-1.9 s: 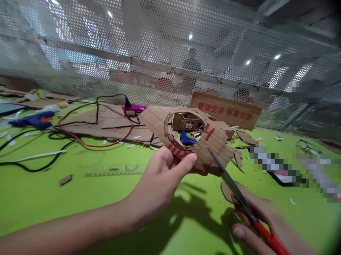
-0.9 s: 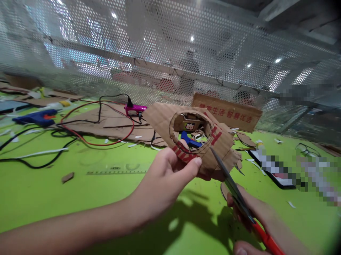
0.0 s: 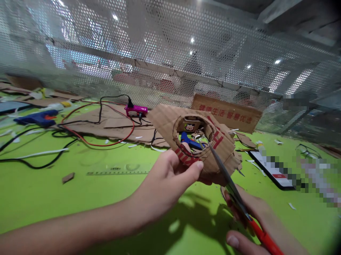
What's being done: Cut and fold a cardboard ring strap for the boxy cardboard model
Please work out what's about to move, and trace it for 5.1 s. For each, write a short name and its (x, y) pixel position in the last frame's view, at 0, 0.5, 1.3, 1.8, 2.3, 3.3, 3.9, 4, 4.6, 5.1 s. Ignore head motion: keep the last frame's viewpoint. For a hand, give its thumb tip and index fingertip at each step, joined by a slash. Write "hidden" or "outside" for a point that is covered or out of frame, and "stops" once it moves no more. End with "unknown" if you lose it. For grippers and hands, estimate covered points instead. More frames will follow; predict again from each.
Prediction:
cardboard piece with round hole: (195, 140) (195, 139) (175, 130) (192, 141) (196, 195) (188, 220) (196, 217) (195, 216) (192, 212) (194, 207)
red and yellow scissors: (244, 209) (242, 211) (248, 188) stops
left hand: (227, 178)/(210, 169) (229, 172)/(216, 170) (197, 144)/(187, 141) (216, 189)/(213, 192) (212, 176)/(209, 183) (209, 178)/(203, 182) (215, 179)/(208, 184) (216, 179)/(210, 184) (212, 179)/(208, 183) (210, 179)/(208, 184)
right hand: (222, 234)/(210, 191) (225, 236)/(211, 188) (248, 185)/(245, 177) (216, 147)/(216, 151) (213, 182)/(218, 194) (213, 185)/(212, 195) (226, 168)/(224, 171) (223, 168)/(220, 171) (210, 184)/(209, 192) (211, 186)/(212, 195)

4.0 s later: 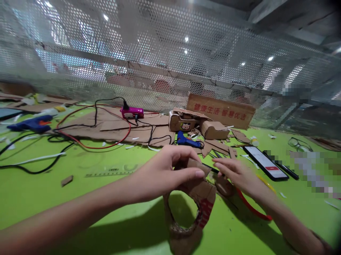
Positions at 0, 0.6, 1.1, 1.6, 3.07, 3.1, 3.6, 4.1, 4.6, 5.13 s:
cardboard piece with round hole: (189, 205) (187, 203) (188, 199) (196, 190) (152, 138) (151, 137) (160, 143) (168, 158) (169, 162) (171, 166)
left hand: (208, 172)/(202, 177) (205, 173)/(201, 176) (203, 172)/(201, 177) (205, 178)/(203, 186) (161, 117)/(156, 117) (161, 117)/(156, 117) (168, 129)/(167, 128) (178, 146)/(177, 147) (179, 150)/(179, 149) (182, 152)/(181, 153)
right hand: (217, 164)/(215, 167) (203, 178)/(202, 185) (203, 179)/(205, 187) (202, 180)/(203, 182) (218, 158)/(219, 157) (220, 157)/(221, 156) (230, 159)/(232, 157) (230, 162)/(231, 160) (228, 162)/(229, 160) (227, 164)/(227, 162)

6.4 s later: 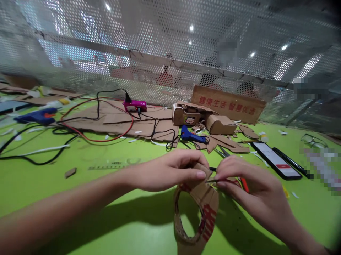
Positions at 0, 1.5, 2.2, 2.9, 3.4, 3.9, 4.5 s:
cardboard piece with round hole: (195, 211) (196, 220) (197, 223) (199, 225) (196, 219) (191, 203) (199, 210)
small metal blade: (213, 181) (219, 188) (219, 210) (212, 211) (211, 184) (211, 166) (214, 168)
left hand: (209, 175)/(207, 179) (217, 185)/(211, 187) (218, 195)/(213, 196) (225, 193)/(212, 193) (218, 181)/(207, 184) (205, 166)/(203, 172) (211, 174)/(209, 180)
right hand: (216, 180)/(217, 184) (226, 189)/(228, 196) (238, 207)/(227, 209) (232, 224)/(219, 213) unknown

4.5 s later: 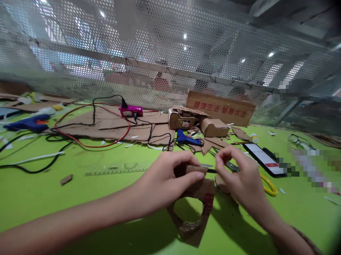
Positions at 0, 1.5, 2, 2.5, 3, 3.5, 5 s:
cardboard piece with round hole: (192, 205) (182, 147) (180, 154) (193, 160) (200, 142) (211, 130) (209, 133)
red and yellow scissors: (249, 177) hidden hidden (249, 218) (237, 205) (234, 203) (238, 203)
left hand: (202, 173)/(201, 178) (163, 157)/(171, 159) (162, 158)/(173, 161) (176, 165)/(169, 179) (181, 156)/(184, 150) (203, 159)/(198, 160) (208, 164)/(205, 159)

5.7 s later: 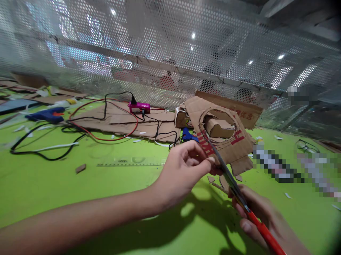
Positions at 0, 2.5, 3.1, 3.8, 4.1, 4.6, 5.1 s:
red and yellow scissors: (241, 201) (244, 207) (244, 206) (243, 204) (243, 206) (243, 208) (240, 206)
left hand: (216, 160)/(214, 160) (218, 159)/(209, 170) (218, 161)/(212, 171) (215, 159)/(213, 167) (214, 155)/(210, 164) stops
right hand: (233, 218)/(227, 186) (224, 202)/(217, 190) (230, 184)/(228, 206) (231, 210)/(223, 190) unknown

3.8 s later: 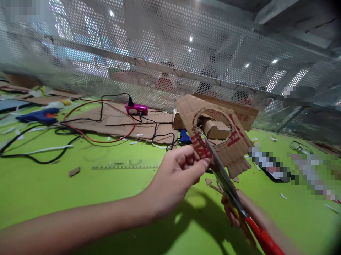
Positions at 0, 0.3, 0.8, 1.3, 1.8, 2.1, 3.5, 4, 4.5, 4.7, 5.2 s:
cardboard piece with round hole: (214, 133) (215, 133) (212, 133) (211, 133) (209, 132) (208, 132) (210, 139) (211, 138) (215, 146) (213, 146) (212, 148)
red and yellow scissors: (239, 205) (239, 207) (239, 210) (237, 207) (235, 206) (237, 207) (236, 208) (238, 211) (234, 211) (233, 210) (231, 209)
left hand: (212, 161)/(209, 169) (211, 157)/(207, 166) (211, 159)/(206, 165) (209, 159)/(206, 165) (206, 160)/(207, 166) (208, 159)/(208, 166) (214, 172)/(210, 176) (212, 168)/(213, 182) (217, 175)/(214, 193) (217, 174)/(221, 189) (218, 175)/(214, 188)

